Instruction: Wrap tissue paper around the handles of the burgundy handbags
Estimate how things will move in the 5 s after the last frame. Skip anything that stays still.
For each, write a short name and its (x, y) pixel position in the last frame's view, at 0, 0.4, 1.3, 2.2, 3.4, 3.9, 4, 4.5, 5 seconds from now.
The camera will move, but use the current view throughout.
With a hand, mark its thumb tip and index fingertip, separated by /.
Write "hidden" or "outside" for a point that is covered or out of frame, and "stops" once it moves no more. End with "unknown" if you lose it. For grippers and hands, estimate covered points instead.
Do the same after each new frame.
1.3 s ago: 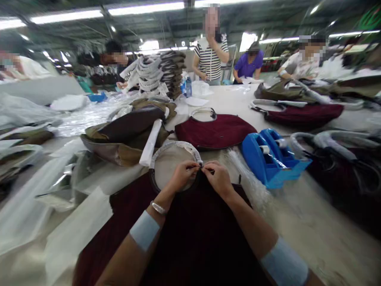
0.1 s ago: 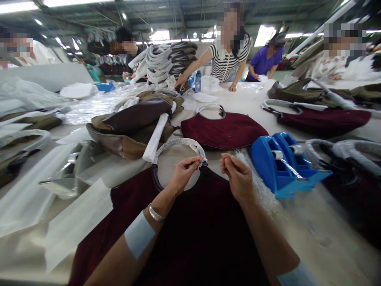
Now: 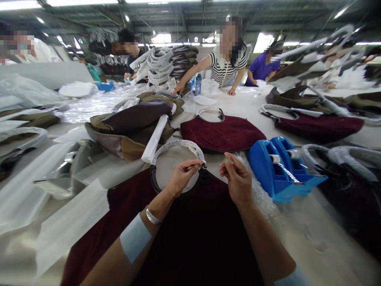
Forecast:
burgundy handbag: (185, 230) (184, 235) (184, 235) (184, 232) (169, 225) (153, 219) (151, 220) (168, 236) (172, 239)
white tissue paper sheet: (73, 222) (73, 222) (73, 222) (73, 222) (73, 222) (68, 227) (72, 229) (164, 152) (224, 223)
left hand: (201, 166)/(203, 163) (203, 169)/(205, 165) (205, 172)/(203, 166) (188, 158)/(191, 167) (201, 173)/(203, 173) (206, 182)/(206, 183) (206, 183)/(206, 183) (200, 173)/(204, 177) (196, 164)/(200, 172)
right hand: (226, 162)/(226, 155) (212, 168)/(212, 161) (209, 172)/(206, 171) (203, 183)/(207, 172) (176, 180)/(174, 174) (59, 219)/(67, 205) (69, 217)/(73, 205) (170, 146)/(171, 138) (231, 214)/(225, 210)

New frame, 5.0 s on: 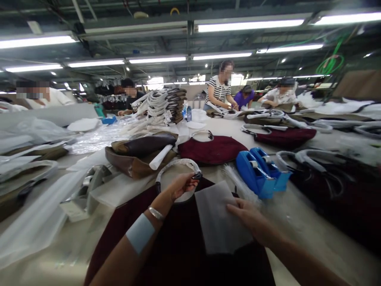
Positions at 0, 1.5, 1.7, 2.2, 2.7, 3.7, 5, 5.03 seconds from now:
burgundy handbag: (182, 234) (194, 232) (190, 237) (187, 236) (190, 242) (185, 239) (187, 226) (186, 225)
white tissue paper sheet: (221, 216) (201, 207) (194, 206) (188, 201) (185, 202) (181, 204) (189, 208) (190, 208)
right hand: (224, 205)/(220, 205) (206, 184)/(200, 185) (203, 185)/(198, 187) (206, 183)/(200, 186) (198, 184)/(198, 190) (198, 184)/(198, 193) (224, 180)/(221, 182) (233, 177)/(230, 176)

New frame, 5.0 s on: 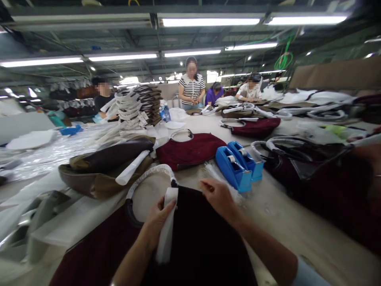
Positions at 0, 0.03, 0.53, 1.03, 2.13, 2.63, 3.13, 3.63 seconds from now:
burgundy handbag: (164, 246) (162, 245) (156, 244) (156, 247) (146, 268) (143, 265) (143, 265) (144, 268)
right hand: (201, 183)/(199, 185) (210, 178)/(207, 177) (243, 165)/(243, 170) (256, 170)/(254, 171) (176, 194)/(178, 197) (178, 197)/(174, 195) (176, 195)/(174, 194) (172, 192)/(169, 200)

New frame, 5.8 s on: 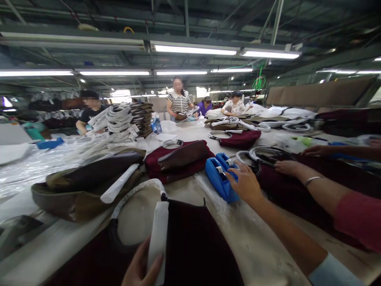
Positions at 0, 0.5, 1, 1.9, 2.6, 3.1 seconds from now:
right hand: (226, 175)/(225, 174) (233, 171)/(232, 174) (240, 192)/(240, 196) (163, 246)/(165, 254) (163, 244)/(152, 241) (156, 245)/(156, 238)

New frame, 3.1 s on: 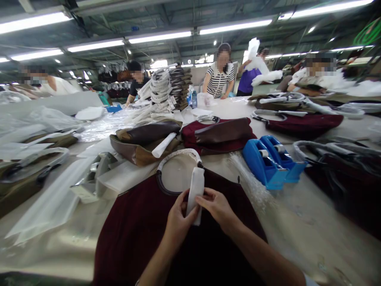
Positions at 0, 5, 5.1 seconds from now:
left hand: (198, 206)/(190, 190) (198, 219)/(203, 205) (197, 218)/(202, 210)
right hand: (194, 197)/(193, 193) (183, 251)/(180, 250) (191, 251)/(185, 245)

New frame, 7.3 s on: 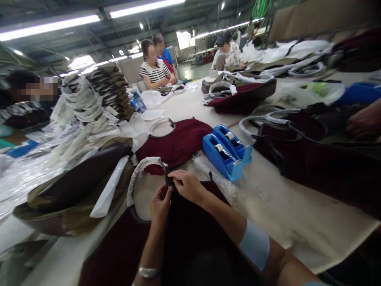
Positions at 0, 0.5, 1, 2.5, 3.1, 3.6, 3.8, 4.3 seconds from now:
thin clear plastic tag fastener: hidden hidden hidden hidden (245, 191) (279, 194) (264, 198) (219, 206)
left hand: (173, 187)/(170, 182) (167, 188)/(164, 183) (168, 188)/(165, 183) (230, 208)/(230, 196) (234, 189)/(236, 191) (234, 192)/(238, 191) (241, 207)/(243, 193) (211, 206)/(219, 211)
right hand: (176, 180)/(167, 176) (248, 197)/(245, 195) (241, 197)/(237, 197) (259, 200)/(252, 193) (264, 200)/(255, 196) (356, 224)/(337, 210) (302, 215)/(287, 205) (226, 210)/(219, 201)

